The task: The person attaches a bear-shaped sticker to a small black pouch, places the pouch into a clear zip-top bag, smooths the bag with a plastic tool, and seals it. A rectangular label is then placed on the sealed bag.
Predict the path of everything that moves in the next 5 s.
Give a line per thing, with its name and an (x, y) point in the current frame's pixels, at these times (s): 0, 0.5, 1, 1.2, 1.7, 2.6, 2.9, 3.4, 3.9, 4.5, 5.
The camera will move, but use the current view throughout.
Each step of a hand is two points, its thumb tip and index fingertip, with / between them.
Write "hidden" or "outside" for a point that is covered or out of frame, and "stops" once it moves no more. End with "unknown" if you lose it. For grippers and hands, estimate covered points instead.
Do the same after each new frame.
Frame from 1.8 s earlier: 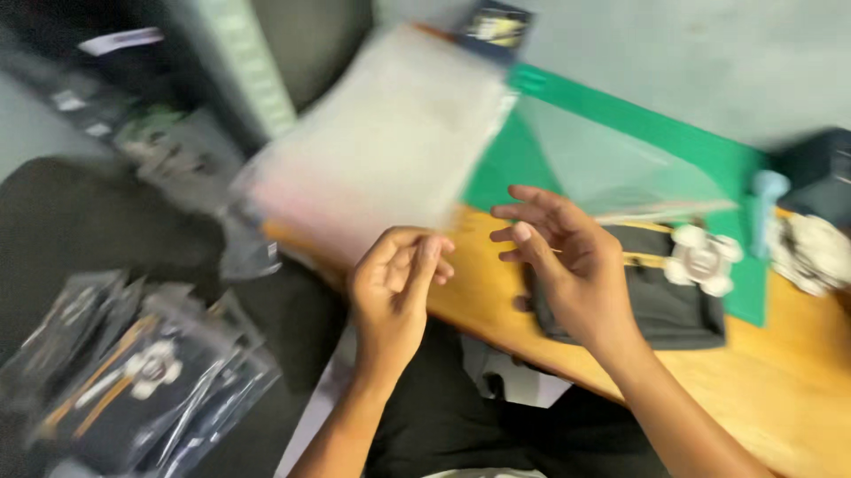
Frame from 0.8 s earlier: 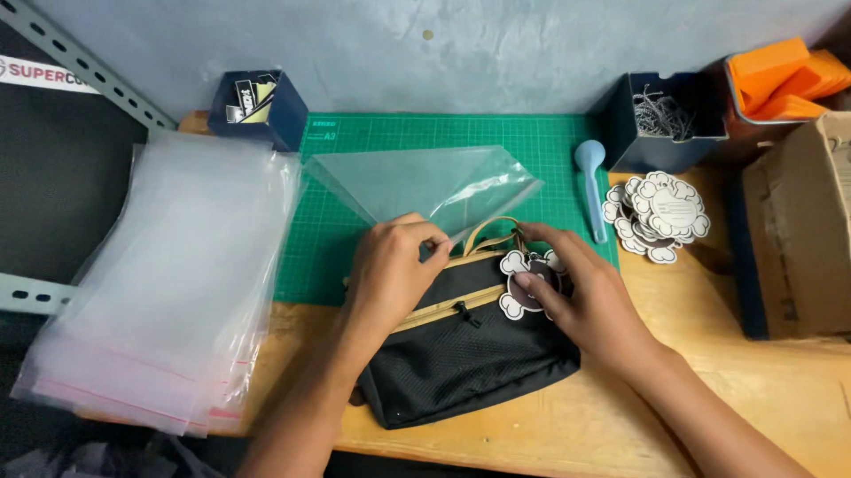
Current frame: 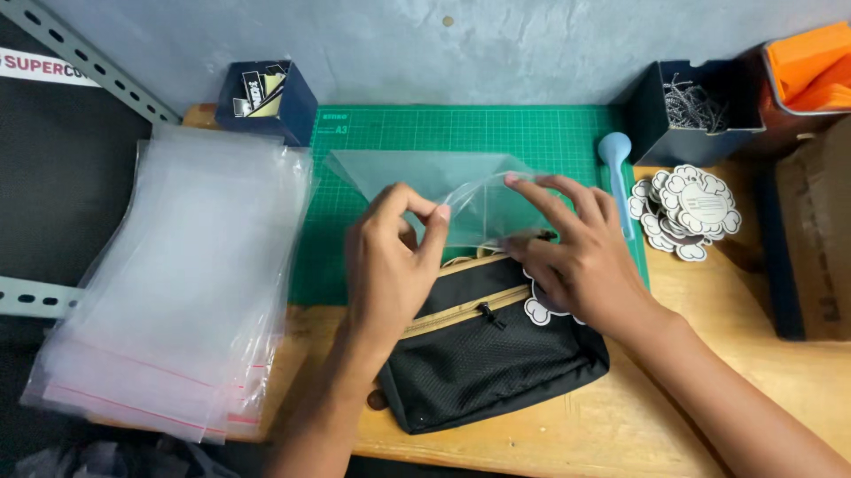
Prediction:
black pouch with tan zippers and skull tag: (489, 340) (487, 344) (501, 340) (552, 316) (559, 270) (543, 269) (541, 272) (541, 272) (553, 270) (541, 266) (538, 253)
clear zip-top bag: (439, 193) (444, 147) (460, 142) (431, 128) (445, 148) (448, 146) (450, 146) (447, 147) (456, 149) (447, 159) (475, 158)
left hand: (440, 217)/(431, 221) (417, 217)/(431, 197) (415, 199)/(428, 153) (397, 218)/(424, 165) (431, 246)/(466, 210) (419, 239)/(445, 226) (411, 247)/(446, 232) (432, 240)/(445, 233) (431, 231)/(442, 227) (469, 250)/(480, 250) (486, 277)/(516, 244)
right hand: (512, 246)/(515, 249) (527, 288)/(520, 218) (545, 294)/(506, 250) (596, 269)/(556, 242) (618, 254)/(606, 208) (604, 255)/(593, 227) (603, 258)/(593, 225) (603, 258)/(593, 226) (610, 251)/(606, 215) (593, 257)/(595, 204) (608, 257)/(609, 219)

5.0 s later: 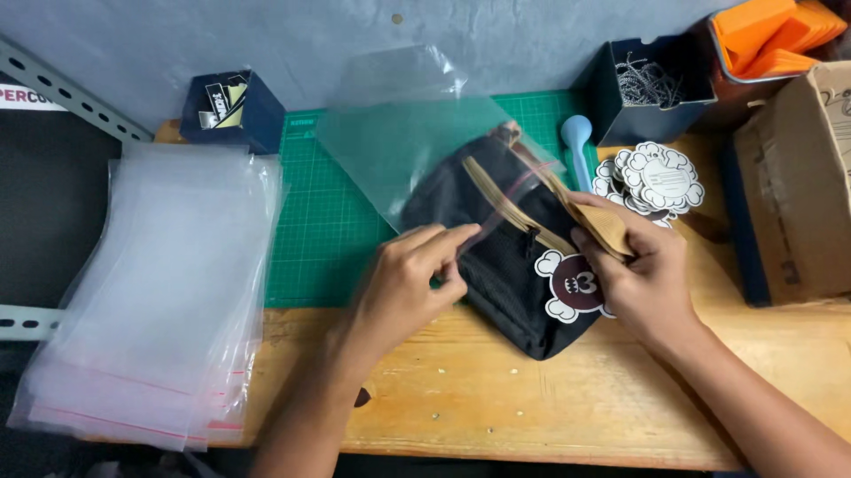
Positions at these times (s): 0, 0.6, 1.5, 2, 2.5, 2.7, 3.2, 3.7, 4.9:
black pouch with tan zippers and skull tag: (505, 239) (485, 254) (486, 271) (484, 247) (472, 246) (473, 243) (470, 240) (468, 246) (452, 241)
clear zip-top bag: (432, 149) (424, 176) (433, 180) (433, 177) (437, 175) (439, 172) (439, 165) (436, 166) (432, 198)
left hand: (452, 265)/(478, 231) (466, 259)/(478, 242) (466, 253)/(479, 250) (487, 270)/(502, 274) (467, 262)/(480, 255) (463, 260)/(478, 251) (456, 257)/(470, 250) (458, 258)/(470, 253) (481, 347)/(444, 284)
right hand: (574, 238)/(571, 201) (565, 232)/(551, 234) (561, 247)/(578, 283) (548, 246)/(541, 231) (562, 253)/(543, 223) (556, 240)/(532, 229) (549, 256)/(558, 236) (544, 271)/(529, 270) (549, 296)/(531, 234)

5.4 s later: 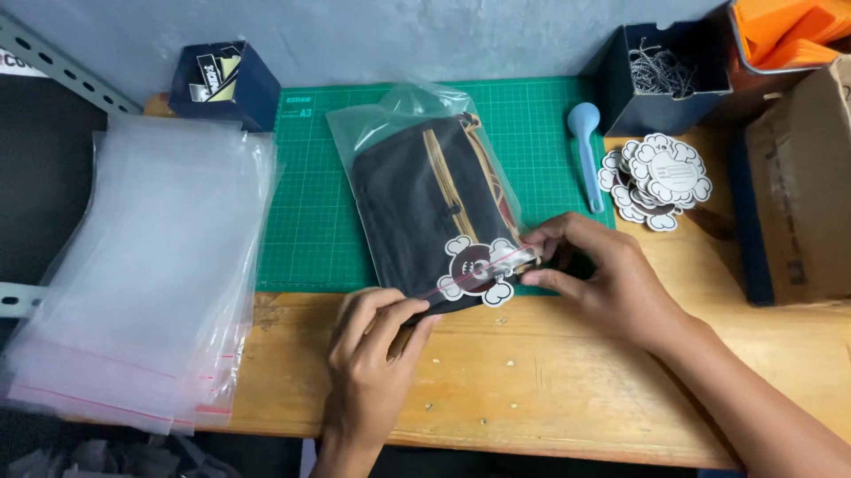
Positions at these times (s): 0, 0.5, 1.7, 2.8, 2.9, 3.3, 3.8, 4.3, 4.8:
black pouch with tan zippers and skull tag: (435, 212) (439, 217) (409, 209) (428, 268) (430, 268) (435, 264) (435, 272) (441, 280) (440, 270)
clear zip-top bag: (428, 195) (431, 199) (424, 218) (451, 272) (453, 270) (461, 267) (469, 270) (475, 273) (464, 270)
light blue plastic brush tool: (586, 151) (586, 151) (586, 151) (522, 143) (422, 256) (453, 236) (352, 204) (337, 275) (453, 214)
left hand: (435, 311)/(422, 307) (441, 315)/(422, 298) (446, 342)/(456, 336) (396, 364)/(375, 289) (410, 370)/(383, 294) (413, 374)/(381, 299) (408, 376)/(378, 304) (407, 373)/(369, 302) (408, 371)/(369, 306)
right hand: (524, 284)/(527, 244) (539, 250)/(538, 247) (524, 249)/(522, 236) (566, 185)/(561, 181) (475, 259)/(476, 273) (516, 236)/(493, 242) (401, 197)/(377, 191) (386, 256)/(362, 261) (519, 218)/(512, 232)

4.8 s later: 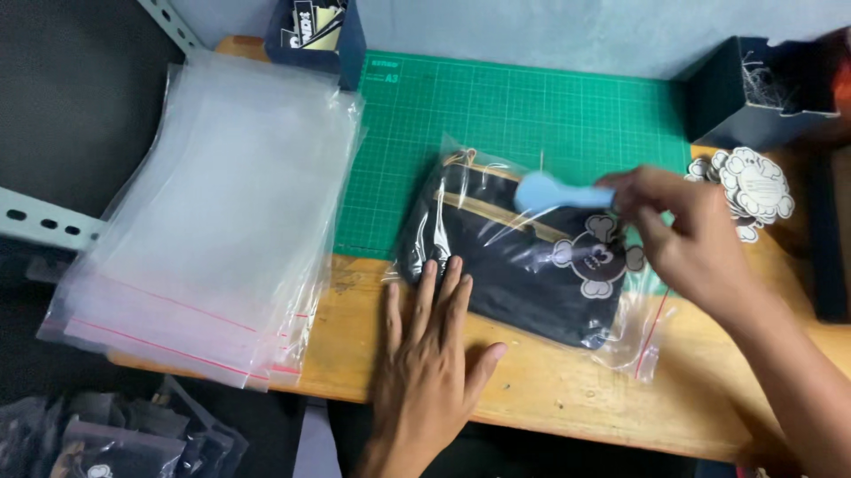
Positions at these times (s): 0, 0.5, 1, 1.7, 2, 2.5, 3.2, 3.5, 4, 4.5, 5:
black pouch with tan zippers and skull tag: (516, 252) (512, 244) (512, 242) (514, 240) (510, 235) (510, 231) (492, 217) stops
clear zip-top bag: (532, 256) (527, 249) (525, 248) (527, 248) (519, 241) (520, 240) (511, 226) stops
light blue plastic brush tool: (561, 195) (603, 214) (621, 191) (635, 262) (702, 191) (648, 156) (648, 117) stops
black rectangular CHIPINDX label: hidden hidden hidden hidden hidden hidden hidden hidden hidden (297, 3) (605, 177)
left hand: (504, 345)/(469, 276) (507, 343)/(470, 270) (505, 345)/(480, 271) (506, 344)/(479, 270) (507, 342)/(473, 268) (496, 326)/(472, 257) (480, 334)/(450, 359) unknown
right hand: (629, 207)/(622, 220) (665, 226)/(653, 240) (683, 202)/(654, 193) (712, 239)/(680, 245) (775, 199)/(743, 194) (697, 186)/(680, 160) (483, 85)/(495, 98) (322, 22)/(323, 24) (329, 26)/(316, 37) outside (623, 184)/(620, 180)

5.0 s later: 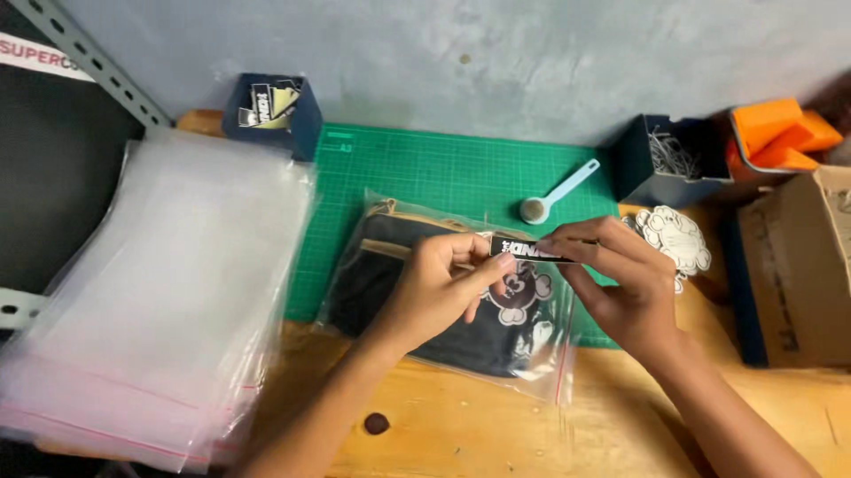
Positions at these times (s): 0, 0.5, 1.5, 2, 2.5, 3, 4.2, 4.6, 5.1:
black rectangular CHIPINDX label: (529, 250) (550, 273) (566, 312) (541, 301) (510, 289) (493, 283) (462, 334) (464, 340) (460, 346)
left hand: (509, 258)/(503, 276) (524, 269)/(528, 292) (566, 356)/(523, 331) (575, 400)/(527, 358) (568, 401)/(545, 372) (566, 402)/(545, 380) (567, 431)/(545, 400) (537, 399)/(544, 418) (546, 413)/(549, 433)
right hand: (546, 255)/(541, 254) (573, 290)/(564, 248) (559, 328)/(574, 337) (574, 302)/(549, 308) (546, 305)/(542, 280) (589, 269)/(572, 271) (521, 345)/(490, 324) (550, 321)/(537, 306) (542, 345)/(569, 351)

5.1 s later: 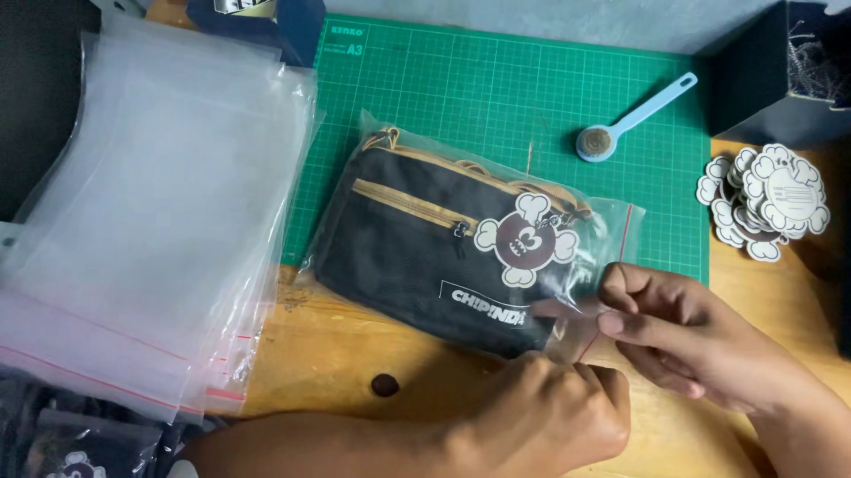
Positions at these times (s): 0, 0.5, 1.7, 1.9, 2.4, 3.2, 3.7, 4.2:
black pouch with tan zippers and skull tag: (443, 246) (443, 246) (443, 246) (443, 246) (443, 246) (455, 215) (457, 214) (457, 221)
clear zip-top bag: (469, 250) (468, 252) (457, 256) (459, 259) (456, 248) (480, 213) (480, 215) (481, 225)
black rectangular CHIPINDX label: (487, 307) (479, 313) (458, 318) (458, 318) (458, 318) (456, 256) (459, 256) (458, 264)
left hand: (581, 384)/(582, 408) (596, 378)/(588, 409) (545, 401)/(548, 397) (486, 400)/(487, 371) (490, 398)/(487, 362) (624, 322)/(594, 340) (626, 336)/(592, 350) (622, 366)/(582, 371)
right hand: (591, 315)/(625, 325) (568, 343)/(532, 328) (543, 345)/(525, 327) (544, 339)/(517, 338) (547, 329)/(526, 325) (600, 297)/(634, 328) (586, 317)/(614, 332) (590, 309)/(605, 326)

